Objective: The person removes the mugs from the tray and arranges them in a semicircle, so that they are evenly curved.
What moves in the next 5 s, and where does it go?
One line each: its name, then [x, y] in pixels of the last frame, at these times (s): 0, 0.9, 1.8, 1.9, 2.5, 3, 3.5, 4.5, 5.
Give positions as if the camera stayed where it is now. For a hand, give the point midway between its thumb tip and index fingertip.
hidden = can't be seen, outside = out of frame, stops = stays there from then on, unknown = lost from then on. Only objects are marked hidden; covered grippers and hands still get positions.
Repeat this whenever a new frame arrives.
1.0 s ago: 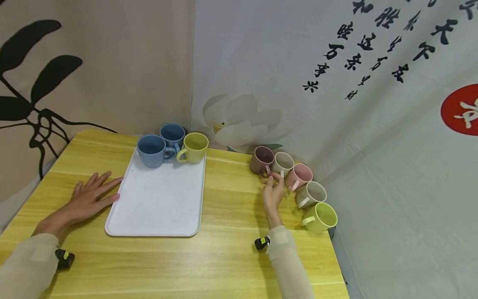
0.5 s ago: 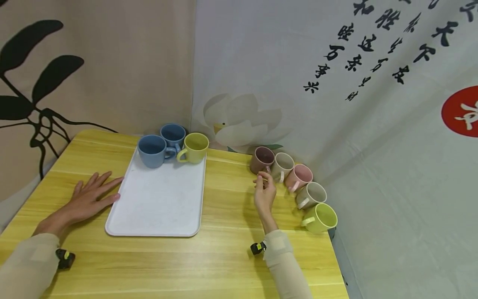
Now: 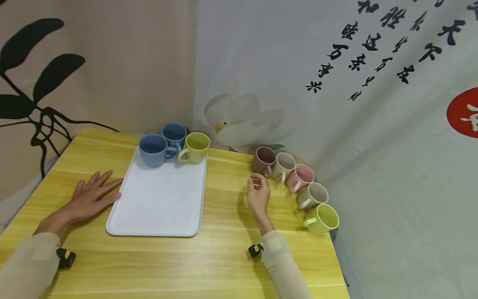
right hand: [246, 177] [199, 174] [177, 159] [176, 158] [175, 161] [175, 158] [176, 159] [190, 165] [199, 166]

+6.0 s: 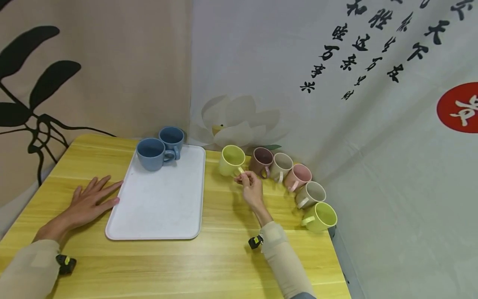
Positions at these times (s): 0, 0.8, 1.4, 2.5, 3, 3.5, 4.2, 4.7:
yellow mug: [232, 160] [241, 165] stops
right hand: [236, 175] [248, 178] [250, 179] [254, 174] [252, 169] [221, 166] [193, 159] [183, 156]

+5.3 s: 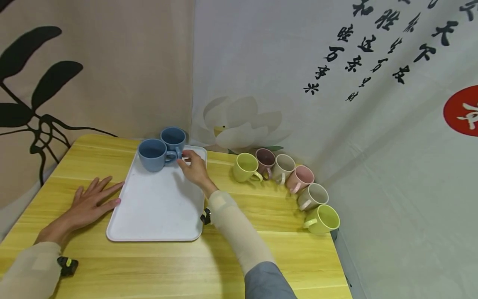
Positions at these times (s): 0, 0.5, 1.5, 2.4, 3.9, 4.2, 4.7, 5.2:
blue mug: [173, 140] [173, 140] [179, 143] [202, 150] [231, 181] [234, 182] stops
right hand: [174, 156] [173, 154] [183, 155] [207, 164] [242, 189] [244, 190] stops

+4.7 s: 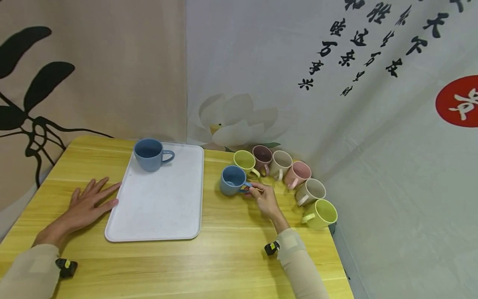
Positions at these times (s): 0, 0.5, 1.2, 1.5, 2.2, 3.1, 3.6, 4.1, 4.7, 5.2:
right hand: [244, 186] [245, 186] [250, 179] [244, 173] [193, 162] [171, 152] [164, 153] [161, 156] [162, 163] [164, 166]

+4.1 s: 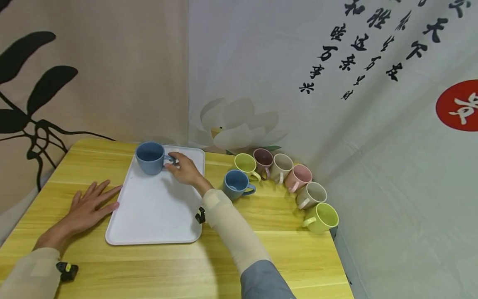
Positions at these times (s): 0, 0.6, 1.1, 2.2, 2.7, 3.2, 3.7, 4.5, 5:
blue mug: [151, 158] [153, 159] [155, 161] [174, 167] [182, 176] [195, 184] [215, 189] [237, 200] [246, 204]
right hand: [162, 159] [163, 166] [165, 169] [186, 178] [196, 188] [210, 194] [229, 197] [250, 206] [258, 209]

